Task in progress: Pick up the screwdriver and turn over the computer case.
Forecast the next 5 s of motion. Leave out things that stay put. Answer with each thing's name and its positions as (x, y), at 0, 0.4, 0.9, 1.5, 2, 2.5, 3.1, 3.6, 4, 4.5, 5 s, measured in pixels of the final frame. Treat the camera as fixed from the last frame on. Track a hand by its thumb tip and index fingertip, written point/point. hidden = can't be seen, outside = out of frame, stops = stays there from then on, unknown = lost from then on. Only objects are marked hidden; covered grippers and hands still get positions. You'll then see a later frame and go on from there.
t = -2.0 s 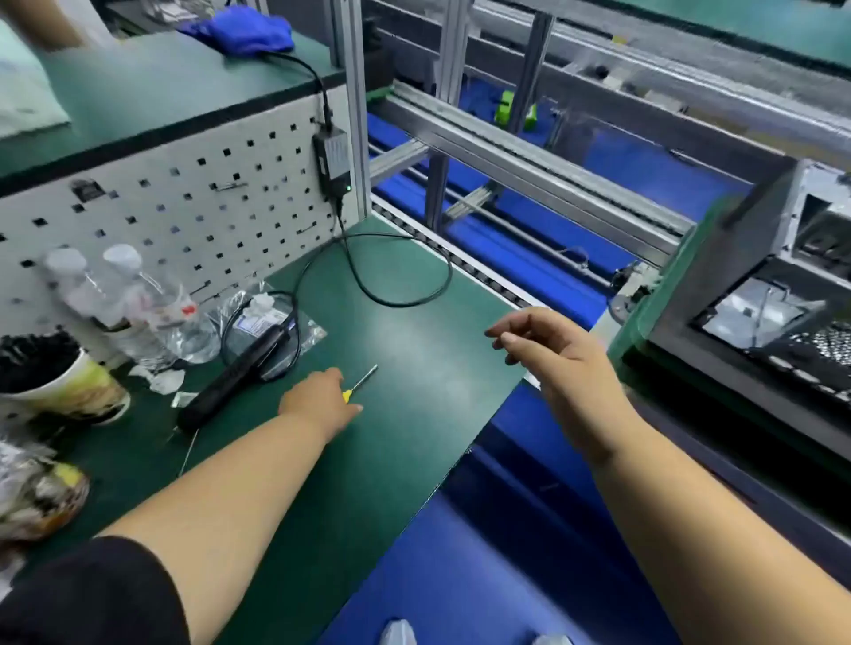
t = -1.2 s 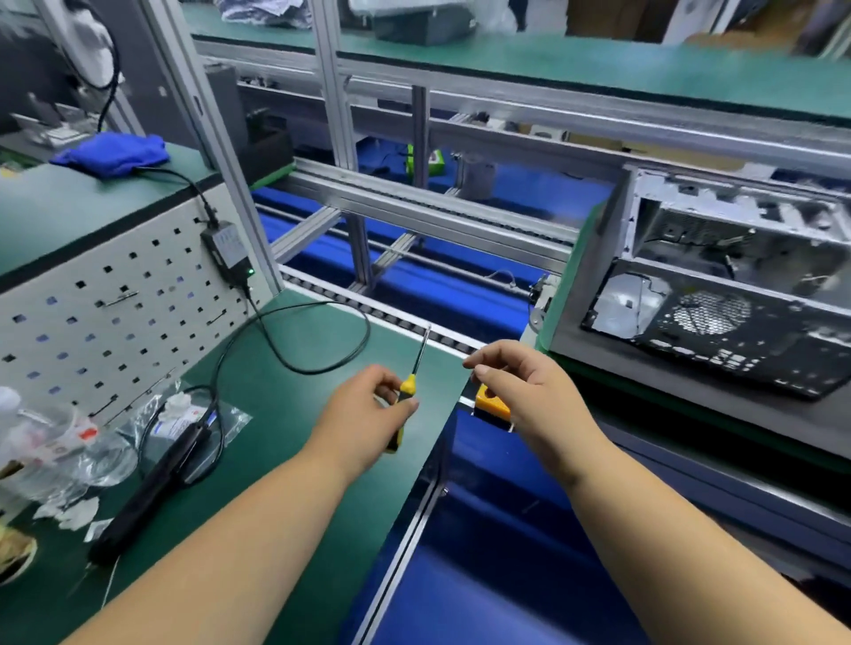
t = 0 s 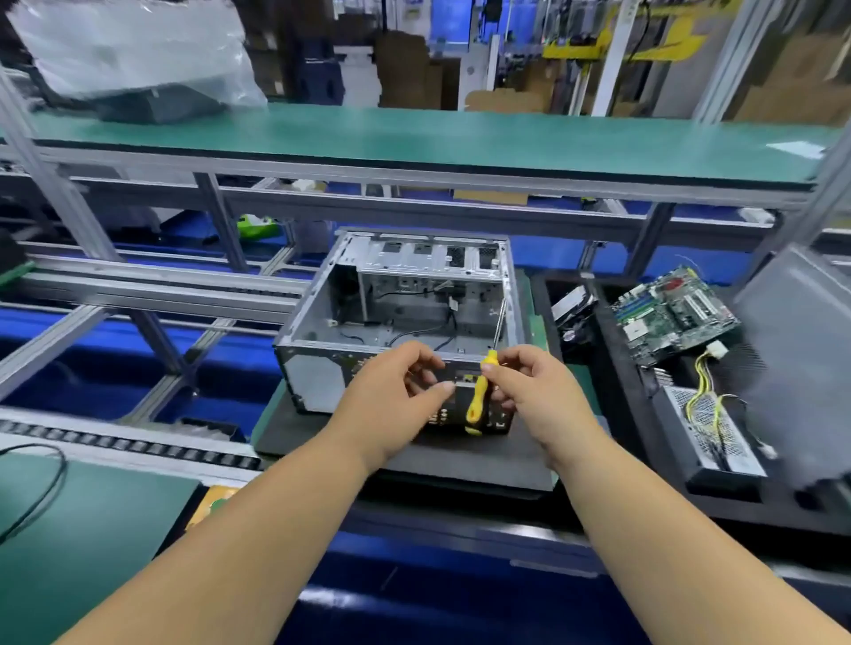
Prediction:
yellow and black screwdriver: (488, 364) (561, 383) (555, 429) stops
open metal computer case: (406, 319) (406, 319) (406, 319) (403, 320) (396, 316) (389, 305) (399, 305) (413, 309) (410, 306) (412, 293) (408, 292)
left hand: (449, 385)/(444, 372) (449, 357)/(453, 352) (449, 342)/(456, 338) (382, 332)/(364, 317) (367, 327)/(357, 326) (341, 299)/(345, 296) (411, 313)/(411, 305) (474, 332)/(462, 316) (450, 333)/(446, 318) (382, 316)/(389, 300) (350, 304)/(356, 299)
right hand: (481, 366)/(486, 365) (557, 377)/(557, 378) (552, 428)/(560, 428) (540, 358)/(545, 364) (488, 322)/(494, 302) (449, 327)/(470, 313) (510, 298)/(505, 277) (521, 297)/(500, 265) (517, 296)/(493, 271) (492, 309)/(478, 291) (458, 313)/(453, 313)

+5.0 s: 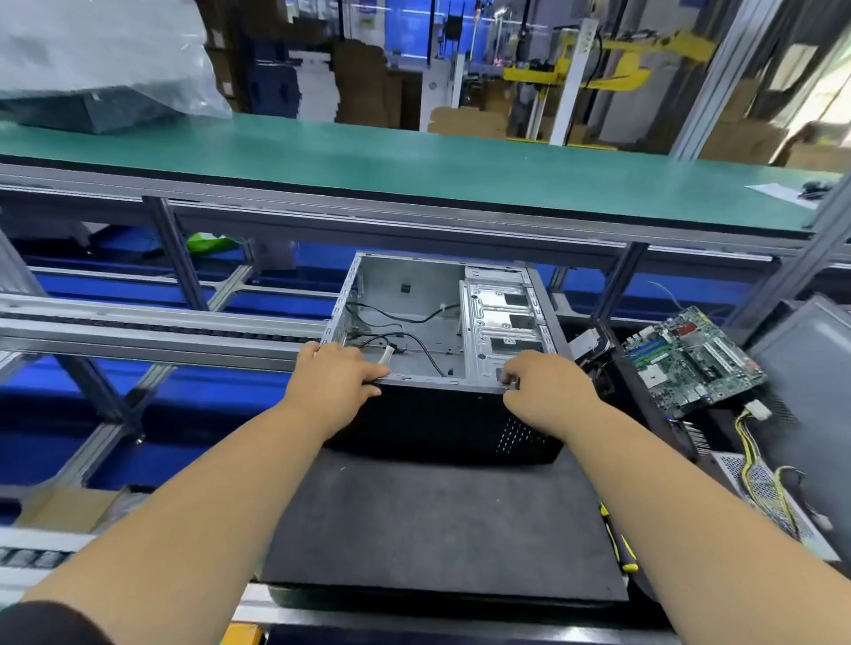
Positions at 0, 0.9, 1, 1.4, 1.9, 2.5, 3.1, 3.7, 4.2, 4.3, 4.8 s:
open metal computer case: (441, 356) (463, 366) (463, 363) (459, 358) (436, 353) (434, 357) (444, 358) (443, 354) stops
left hand: (380, 380)/(385, 370) (444, 379)/(355, 367) (449, 375)/(360, 368) (441, 372)/(349, 357) (391, 361)/(325, 316) (366, 347)/(319, 300) (373, 359)/(341, 350) (359, 335)/(352, 324) (350, 324)/(346, 315) (352, 313)/(344, 311) (357, 315)/(344, 324)
right hand: (513, 389)/(503, 387) (538, 347)/(519, 327) (537, 344)/(520, 326) (529, 343)/(525, 340) (488, 358)/(496, 349) (461, 370)/(489, 363) (528, 318)/(546, 314) (532, 330)/(558, 339) (528, 342)/(564, 357) (529, 338)/(562, 352) (524, 326)/(536, 336)

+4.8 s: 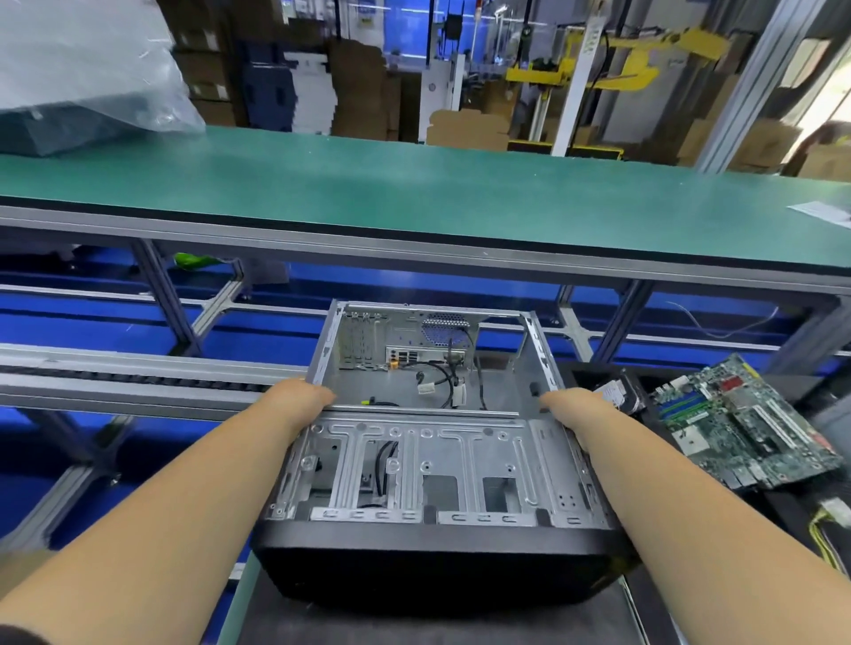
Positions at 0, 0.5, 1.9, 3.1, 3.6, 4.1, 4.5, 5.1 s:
open metal computer case: (436, 439) (448, 390) (461, 370) (444, 319) (459, 316) (461, 325) stops
left hand: (331, 394)/(316, 401) (323, 363)/(324, 358) (331, 414)/(318, 395) (361, 364)/(344, 379) (343, 400)/(326, 422) (319, 418)/(330, 428) (303, 420)/(314, 426) (325, 441)/(335, 441)
right hand: (541, 404)/(556, 413) (576, 382)/(573, 376) (567, 426)/(583, 416) (521, 376)/(568, 400) (446, 430)/(455, 414) (420, 413)/(425, 413) (424, 365)/(423, 363) (442, 396)/(437, 379)

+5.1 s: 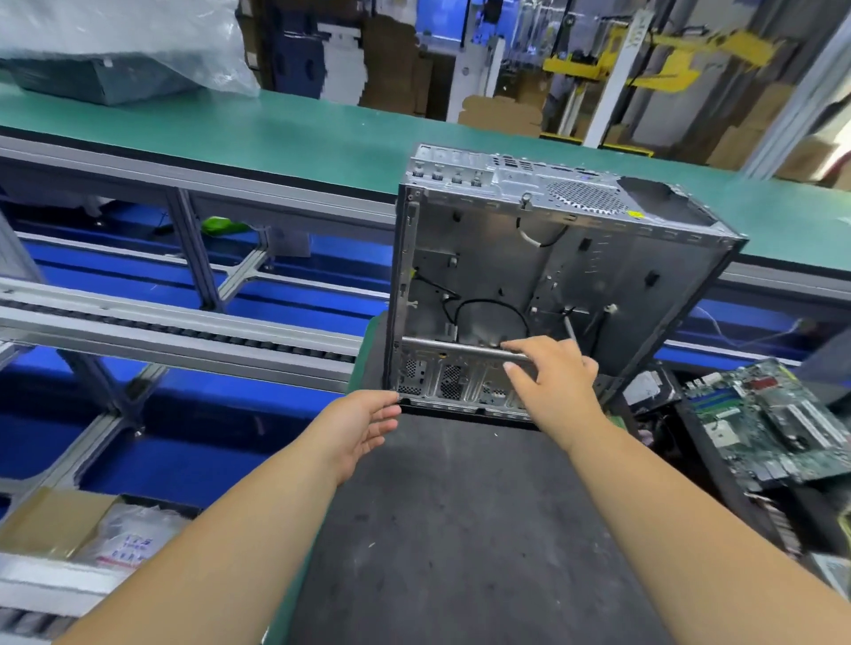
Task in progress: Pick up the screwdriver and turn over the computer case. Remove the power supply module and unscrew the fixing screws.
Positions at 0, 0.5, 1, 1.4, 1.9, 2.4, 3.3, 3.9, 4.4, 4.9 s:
yellow and black screwdriver: (695, 625) (695, 625) (704, 642) (694, 629) (685, 619) stops
gray power supply with cables: outside outside outside outside outside outside outside (651, 499) (540, 513) (490, 529)
left hand: (395, 394)/(400, 396) (501, 457)/(508, 450) (582, 508)/(591, 497) (620, 533)/(627, 524) (746, 553)/(758, 548) (809, 564)/(817, 558) (745, 546)/(734, 532) (613, 479)/(609, 493) (514, 483)/(509, 499) (459, 505)/(450, 527)
right hand: (508, 360)/(501, 345) (684, 511)/(674, 500) (672, 624)/(703, 607) (674, 620)/(696, 608) (843, 583)/outside (819, 624)/outside outside (717, 487)/(689, 448) (621, 484)/(629, 453) (571, 515)/(558, 467)

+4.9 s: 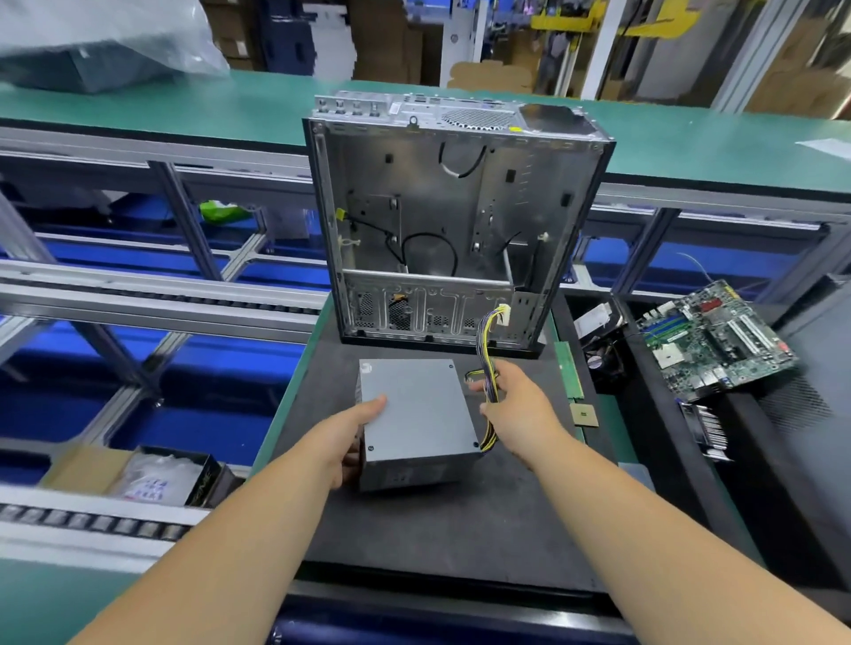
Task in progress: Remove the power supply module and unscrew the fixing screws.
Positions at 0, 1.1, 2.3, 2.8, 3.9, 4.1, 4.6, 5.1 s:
gray power supply with cables: (418, 420) (403, 419) (441, 437) (453, 439) (451, 439) (453, 430) (468, 418) (469, 413)
left hand: (388, 399)/(386, 421) (364, 402)/(364, 360) (441, 476)/(382, 446) (404, 407)/(389, 425) (431, 373)/(421, 393) (420, 380)/(393, 387) (378, 367)/(365, 371) (378, 392)/(374, 353)
right hand: (489, 407)/(478, 368) (430, 437)/(462, 359) (447, 415)/(465, 353) (446, 419)/(500, 369) (408, 407)/(491, 368) (425, 404)/(473, 353) (431, 394)/(443, 354) (461, 366)/(461, 339)

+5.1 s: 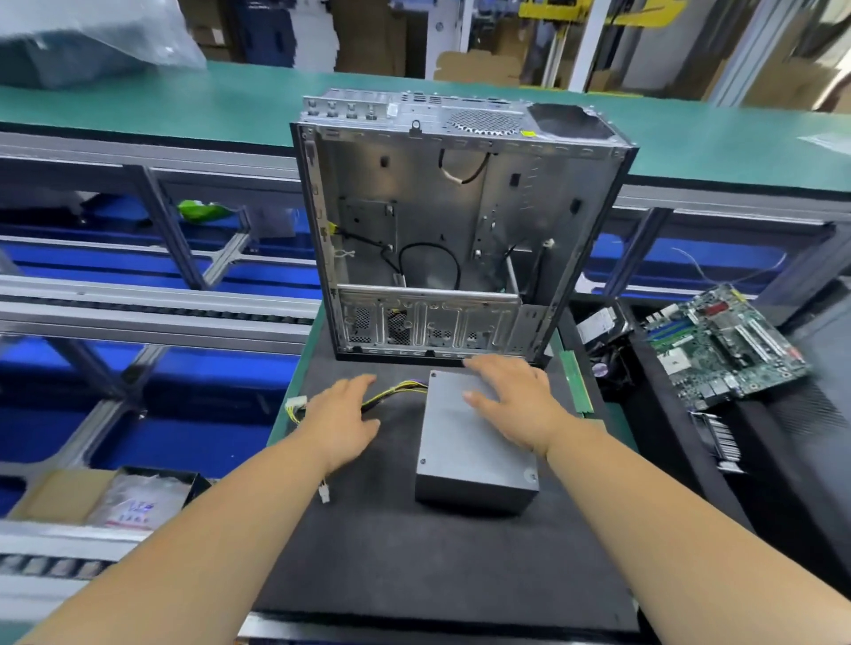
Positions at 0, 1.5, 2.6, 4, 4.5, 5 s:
yellow and black screwdriver: hidden (626, 450) (553, 354) (544, 345) (535, 342) (536, 342)
left hand: (377, 417)/(371, 373) (497, 417)/(496, 376) (534, 391)/(528, 371) (522, 383)/(522, 381) stops
right hand: (466, 388)/(464, 356) (636, 453)/(653, 454) (561, 337)/(573, 330) (556, 333)/(550, 316) (539, 328)/(540, 309) (537, 317)/(545, 304)

